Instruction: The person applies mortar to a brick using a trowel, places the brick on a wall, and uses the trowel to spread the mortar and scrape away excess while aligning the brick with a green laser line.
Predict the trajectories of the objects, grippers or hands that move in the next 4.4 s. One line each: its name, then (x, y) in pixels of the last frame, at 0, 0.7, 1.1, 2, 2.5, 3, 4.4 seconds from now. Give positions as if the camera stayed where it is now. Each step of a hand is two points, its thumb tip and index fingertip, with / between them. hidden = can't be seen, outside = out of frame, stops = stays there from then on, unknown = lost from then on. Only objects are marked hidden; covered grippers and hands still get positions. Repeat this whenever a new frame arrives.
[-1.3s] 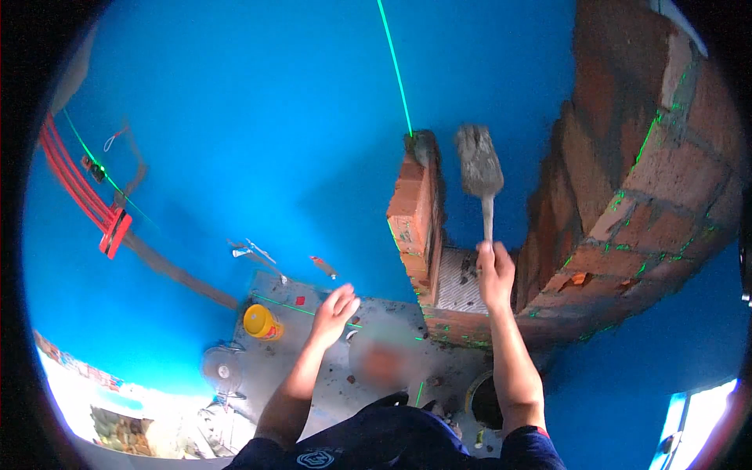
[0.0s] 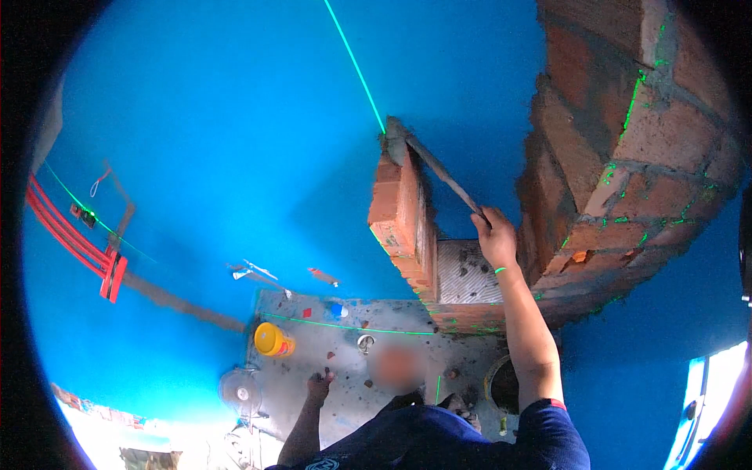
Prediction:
narrow metal brick trowel: (430, 162) (471, 209) (437, 167) (445, 387) (347, 388) (344, 407) (348, 385)
wide trowel with yellow-green handle: (503, 421) (503, 421) (503, 421) (503, 421) (499, 422) (507, 399) (468, 257)
left hand: (333, 375)/(324, 380) (336, 391)/(335, 398) (361, 389)/(356, 400) (444, 403)/(443, 415) (336, 412)/(332, 414) (331, 430)/(332, 431) (350, 412)/(345, 412)
right hand: (476, 215)/(481, 211) (478, 265)/(482, 274) (473, 236)/(480, 231) (436, 412)/(435, 411) (478, 432)/(493, 430) (496, 406)/(499, 404) (467, 344)/(470, 336)

